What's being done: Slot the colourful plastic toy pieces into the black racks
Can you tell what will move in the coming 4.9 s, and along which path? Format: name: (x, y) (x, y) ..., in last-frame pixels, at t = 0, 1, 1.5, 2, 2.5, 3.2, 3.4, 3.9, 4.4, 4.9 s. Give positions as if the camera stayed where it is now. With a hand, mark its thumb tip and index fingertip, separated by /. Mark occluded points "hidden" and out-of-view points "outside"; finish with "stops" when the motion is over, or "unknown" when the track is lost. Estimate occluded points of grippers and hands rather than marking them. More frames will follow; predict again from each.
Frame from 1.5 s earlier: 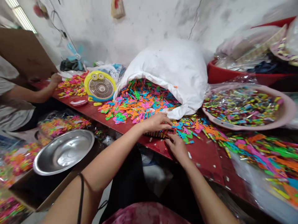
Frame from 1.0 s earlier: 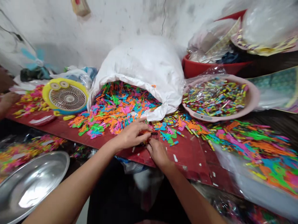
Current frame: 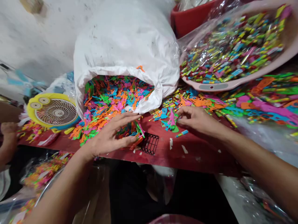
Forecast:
black rack with colourful toy pieces: (142, 138) (141, 139) (142, 138) (142, 138) (143, 141) (153, 133) (152, 132) (149, 133) stops
pink and green plastic toy piece: (172, 118) (145, 127) (142, 126) (143, 132) (143, 133) hidden hidden hidden hidden hidden
orange plastic toy piece: hidden hidden hidden hidden hidden (199, 102) (201, 102) (186, 119) (185, 117) (187, 108)
left hand: (136, 140)/(142, 120) (136, 135)/(141, 128) (135, 135)/(140, 126) (136, 135)/(145, 117) (134, 135)/(144, 126) (147, 118)/(148, 112) (146, 115)/(147, 110) (150, 121)/(147, 112) (143, 119)/(146, 111) (141, 119)/(146, 112)
right hand: (178, 121)/(176, 120) (146, 132)/(142, 130) (145, 130)/(144, 132) (145, 130)/(143, 132) (150, 133)/(147, 131) (209, 112)/(208, 112) (211, 113)/(205, 109) (199, 128)/(198, 125) (196, 123)/(197, 124) (194, 119)/(194, 119)

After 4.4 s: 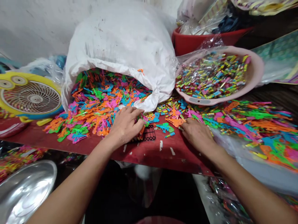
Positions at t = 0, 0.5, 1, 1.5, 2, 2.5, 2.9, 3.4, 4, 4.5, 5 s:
black rack with colourful toy pieces: (145, 132) (144, 132) (143, 134) (138, 138) (136, 138) (139, 136) (142, 135) (145, 134) (145, 136) stops
orange plastic toy piece: (176, 122) (180, 114) (169, 121) (151, 130) (148, 130) hidden hidden hidden hidden hidden hidden
orange and green plastic toy piece: hidden hidden hidden hidden (174, 126) (174, 126) (174, 126) (174, 126) (174, 115) (153, 121) (145, 126)
left hand: (142, 118)/(144, 112) (140, 118)/(144, 112) (140, 118)/(144, 112) (138, 118)/(143, 113) (145, 118)/(143, 116) (148, 125)/(144, 114) (149, 127)/(145, 114) (146, 131)/(149, 117) (139, 142)/(151, 125) (136, 142)/(148, 129) (139, 146)/(149, 126)
right hand: (185, 128)/(185, 130) (185, 125)/(184, 125) (160, 132)/(163, 130) (144, 139)/(148, 139) (143, 137)/(142, 138) (145, 138)/(142, 138) (144, 138)/(143, 135) (188, 128)/(184, 129) (178, 127)/(178, 127) (151, 135)/(152, 133) (148, 137)/(148, 136)

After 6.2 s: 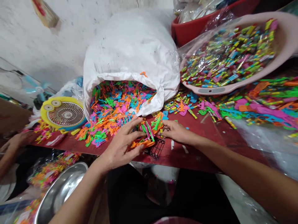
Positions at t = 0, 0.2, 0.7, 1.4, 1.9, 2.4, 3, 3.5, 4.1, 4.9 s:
black rack with colourful toy pieces: (147, 140) (148, 139) (145, 140) (145, 141) (143, 142) (143, 140) (140, 139) (140, 140) (139, 141) (138, 142)
orange and green plastic toy piece: (158, 122) (158, 122) (161, 125) (153, 130) (155, 132) (153, 137) (154, 127) (154, 129) (154, 133) (152, 136)
left hand: (143, 145)/(148, 136) (143, 145)/(148, 137) (139, 146)/(147, 139) (139, 146)/(146, 140) (139, 146)/(145, 140) (138, 147)/(145, 140) (137, 146)/(144, 140) (137, 147)/(143, 141) stops
right hand: (159, 134)/(159, 131) (160, 133)/(161, 132) (160, 134)/(157, 127) (153, 137)/(147, 130) (154, 137)/(148, 132) (154, 137)/(152, 139) (154, 137)/(155, 139) (152, 139)/(155, 140) (153, 139)/(152, 142) (152, 139)/(151, 141)

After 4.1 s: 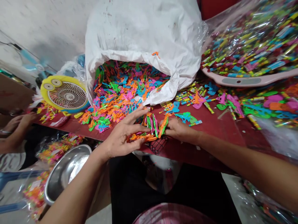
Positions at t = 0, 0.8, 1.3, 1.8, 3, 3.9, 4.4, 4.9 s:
black rack with colourful toy pieces: (149, 133) (148, 134) (147, 133) (145, 137) (146, 142) (140, 141) (140, 142) (147, 145)
orange and green plastic toy piece: (163, 125) (160, 127) (162, 129) hidden (167, 123) (154, 132) (155, 133) (152, 143)
left hand: (146, 139)/(153, 133) (145, 141)/(152, 133) (159, 134)/(160, 113) (157, 130)/(157, 123) (143, 124)/(153, 125) (139, 126)/(151, 127) (153, 138)/(155, 129) (156, 133)/(155, 128)

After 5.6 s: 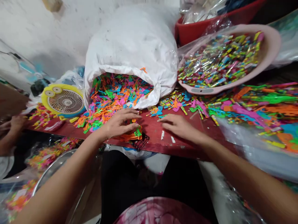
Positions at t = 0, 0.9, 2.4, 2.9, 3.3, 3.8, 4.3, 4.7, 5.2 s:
black rack with colourful toy pieces: (135, 136) (128, 122) (127, 125) (124, 123) (129, 120) (125, 119) (129, 118) (124, 124) (131, 118)
right hand: (166, 123)/(161, 121) (141, 135)/(140, 135) (137, 136)/(139, 137) (133, 138)/(137, 139) (137, 136)/(139, 135) (138, 135)/(140, 137) (138, 134)/(139, 135) (150, 135)/(147, 132) (137, 134)/(137, 135)

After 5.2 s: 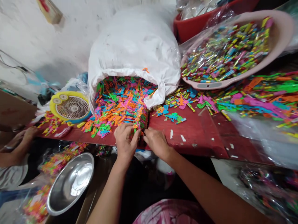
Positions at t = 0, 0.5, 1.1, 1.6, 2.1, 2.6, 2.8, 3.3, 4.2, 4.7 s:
black rack with colourful toy pieces: (137, 119) (134, 123) (134, 123) (134, 123) (154, 119) (161, 125) (159, 125) (148, 124) (143, 124) (145, 123)
bunch of green and orange toy pieces: hidden hidden hidden (234, 116) (217, 118) (183, 127) (180, 128) (173, 127) (172, 128) (174, 126)
left hand: (139, 130)/(137, 131) (132, 141)/(119, 131) (157, 149)/(149, 137) (149, 122)/(141, 107) (157, 126)/(150, 115) (162, 119)/(157, 113) (162, 118)/(162, 113) (161, 119)/(161, 116) (159, 121)/(162, 114) (166, 126)/(165, 120)
right hand: (144, 135)/(145, 136) (160, 136)/(158, 133) (225, 113)/(228, 114) (235, 129)/(245, 132) (216, 131)/(216, 128) (174, 135)/(176, 135) (173, 136)/(174, 138) (169, 136)/(169, 134) (168, 137)/(166, 134) (168, 135)/(169, 137)

